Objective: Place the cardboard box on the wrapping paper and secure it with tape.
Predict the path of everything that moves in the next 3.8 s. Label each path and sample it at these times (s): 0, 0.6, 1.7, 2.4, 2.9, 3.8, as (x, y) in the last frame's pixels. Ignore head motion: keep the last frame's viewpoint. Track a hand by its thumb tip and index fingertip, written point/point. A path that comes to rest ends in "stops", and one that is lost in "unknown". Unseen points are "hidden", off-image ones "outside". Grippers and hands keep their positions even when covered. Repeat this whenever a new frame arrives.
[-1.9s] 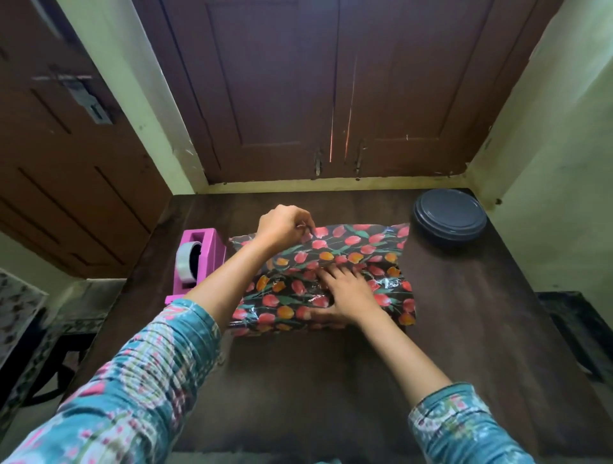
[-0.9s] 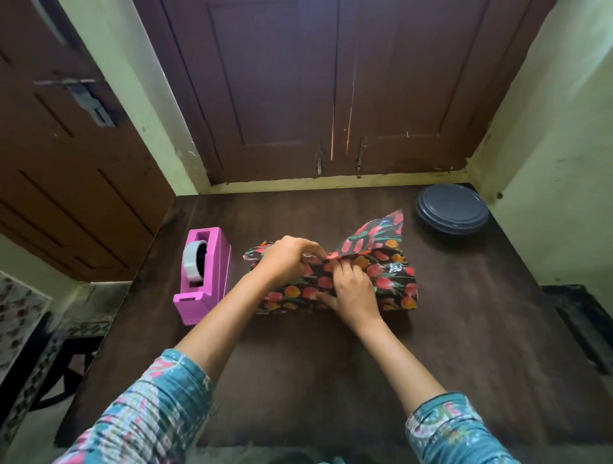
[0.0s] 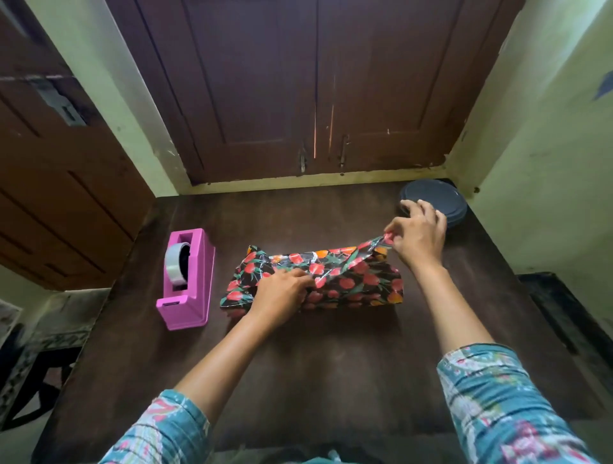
left hand: (304, 287)/(315, 281) (309, 289)/(320, 279) (245, 245)/(245, 247) (302, 301)/(309, 269) (294, 289)/(305, 272) (277, 300)/(289, 289)
right hand: (398, 237)/(389, 233) (413, 248)/(416, 224) (318, 272)/(325, 248) (319, 274)/(323, 248) (345, 302)/(343, 264) (329, 297)/(329, 252)

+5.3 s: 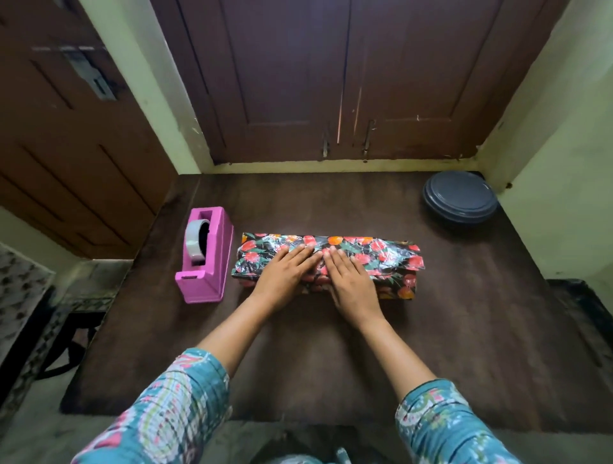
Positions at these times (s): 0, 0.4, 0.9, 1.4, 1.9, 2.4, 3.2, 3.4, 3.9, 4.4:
left hand: (308, 279)/(320, 244) (241, 245)/(241, 239) (190, 254)/(193, 265) (154, 267)/(164, 273) (179, 291)/(182, 298) (226, 289)/(231, 295) (317, 265)/(325, 281) (317, 264)/(323, 279) (319, 265)/(317, 287) (312, 288)/(304, 307)
right hand: (329, 287)/(329, 256) (332, 285)/(328, 256) (331, 286)/(328, 255) (329, 286)/(329, 254) (328, 283)/(329, 256) (315, 285)/(326, 243) (336, 284)/(334, 269) stops

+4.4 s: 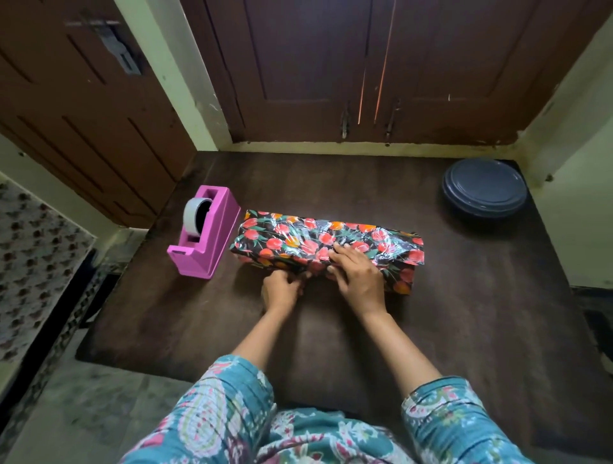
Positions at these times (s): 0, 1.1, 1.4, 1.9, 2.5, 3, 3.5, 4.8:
left hand: (309, 272)/(299, 290) (277, 276)/(280, 233) (263, 261)/(265, 223) (179, 236)/(188, 244) (172, 238)/(174, 245) (175, 256)/(174, 261) (228, 242)/(224, 244) (290, 250)/(282, 224)
right hand: (333, 269)/(332, 254) (332, 252)/(332, 235) (292, 283)/(292, 249) (301, 287)/(292, 249) (301, 288)/(291, 249) (302, 288)/(292, 249) (289, 266)/(291, 236) (309, 273)/(301, 259)

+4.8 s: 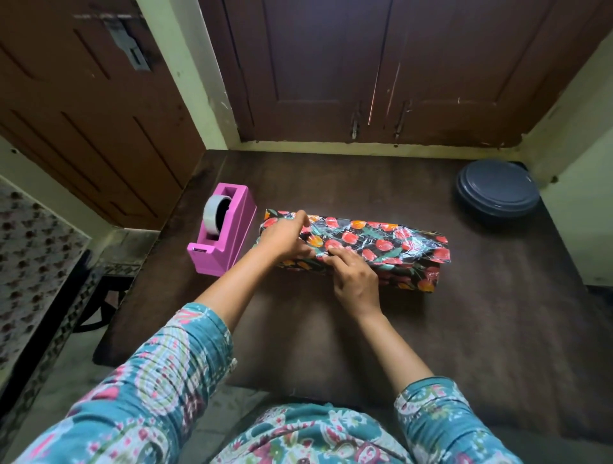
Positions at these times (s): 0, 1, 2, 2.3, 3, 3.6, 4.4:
box wrapped in tulip-print paper: (352, 249) (352, 248) (353, 252) (345, 248) (331, 237) stops
left hand: (314, 249)/(306, 223) (294, 260)/(301, 239) (294, 236)/(296, 221) (317, 260)/(328, 228) (200, 227)/(201, 236) (187, 229)/(195, 235) (191, 273)/(187, 276)
right hand: (335, 272)/(327, 258) (338, 277)/(326, 260) (337, 274)/(336, 235) (374, 267)/(383, 245) (372, 273)/(370, 245) (369, 283)/(367, 245) (365, 279)/(367, 245)

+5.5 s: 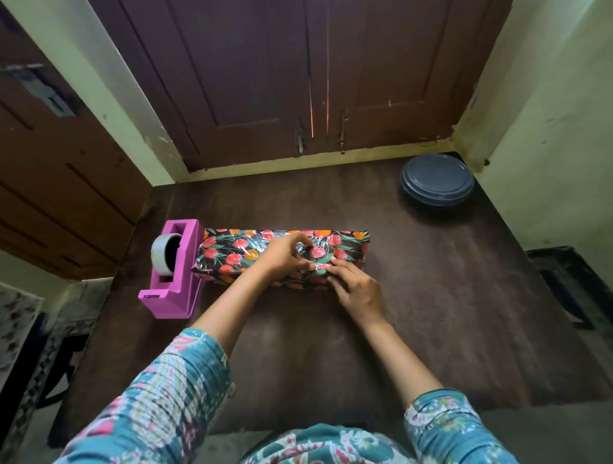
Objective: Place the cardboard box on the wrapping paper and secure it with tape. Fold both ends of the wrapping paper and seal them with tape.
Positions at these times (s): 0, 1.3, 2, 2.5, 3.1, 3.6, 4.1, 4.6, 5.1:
box wrapped in tulip-print paper: (283, 256) (282, 257) (288, 262) (306, 291) (302, 245) (279, 202) (281, 202) (296, 220) (305, 222)
left hand: (314, 266)/(310, 245) (287, 275)/(286, 251) (272, 241)/(264, 238) (302, 259)/(301, 256) (278, 219)/(284, 219) (282, 215)/(261, 176) (269, 206)/(247, 158) (276, 210)/(275, 178) (300, 222)/(289, 176)
right hand: (330, 281)/(326, 267) (331, 283)/(327, 268) (345, 273)/(336, 259) (328, 270)/(352, 267) (314, 226)/(331, 200) (286, 200)/(310, 162) (286, 189)/(312, 152) (296, 203)/(317, 168) (304, 200)/(337, 145)

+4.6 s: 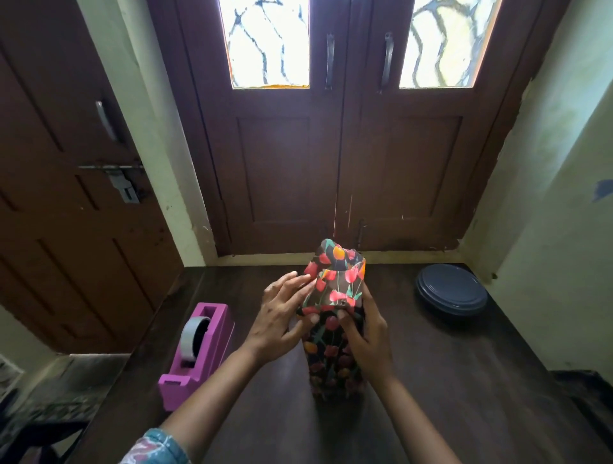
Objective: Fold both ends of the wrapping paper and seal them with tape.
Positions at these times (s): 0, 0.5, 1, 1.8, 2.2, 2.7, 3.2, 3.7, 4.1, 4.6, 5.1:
box wrapped in tulip-print paper: (334, 319) (345, 322) (343, 330) (354, 339) (361, 339) (363, 342) (366, 348) (365, 353) (365, 354) (362, 349) (325, 341)
left hand: (317, 308)/(315, 278) (339, 321)/(329, 277) (339, 332)/(331, 283) (343, 338)/(358, 300) (355, 342)/(376, 300) (352, 346)/(378, 316) (347, 355)/(386, 328) (345, 360)/(386, 334) (343, 359)/(382, 332) (340, 349)/(360, 315) (293, 313)/(315, 300)
right hand: (339, 304)/(355, 273) (352, 304)/(377, 259) (336, 308)/(351, 314) (362, 318)/(373, 326) (378, 329)/(394, 325) (385, 363)/(386, 348) (386, 308)/(391, 323) (383, 327)/(380, 303) (384, 324)/(377, 322) (368, 328)/(373, 318) (324, 313)/(334, 304)

